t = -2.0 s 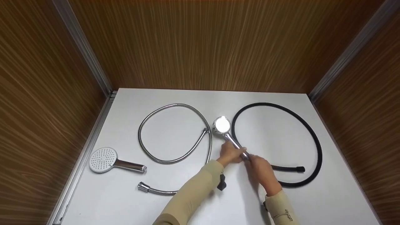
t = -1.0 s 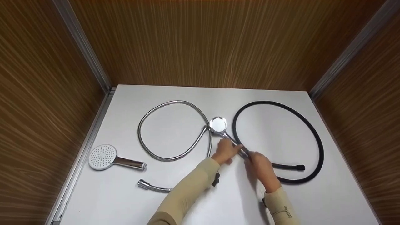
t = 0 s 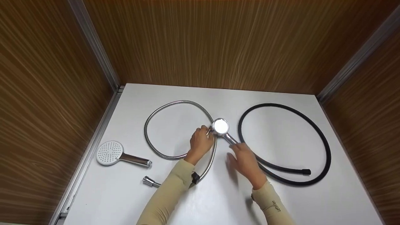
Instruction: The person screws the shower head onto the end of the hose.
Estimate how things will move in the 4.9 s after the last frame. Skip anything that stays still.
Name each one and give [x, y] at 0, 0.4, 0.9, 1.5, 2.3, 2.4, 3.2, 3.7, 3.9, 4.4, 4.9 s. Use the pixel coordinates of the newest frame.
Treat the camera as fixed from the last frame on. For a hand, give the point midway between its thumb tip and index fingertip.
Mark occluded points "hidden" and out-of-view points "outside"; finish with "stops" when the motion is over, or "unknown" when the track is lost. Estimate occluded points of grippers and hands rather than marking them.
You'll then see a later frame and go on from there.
left hand: [213, 131] [203, 131] [186, 134] [170, 136] [146, 145] [146, 146] [137, 156] [131, 157] [138, 158] [137, 158] [140, 154]
right hand: [232, 148] [223, 151] [211, 155] [197, 161] [179, 178] [178, 178] [167, 186] [162, 184] [164, 181] [164, 181] [162, 175]

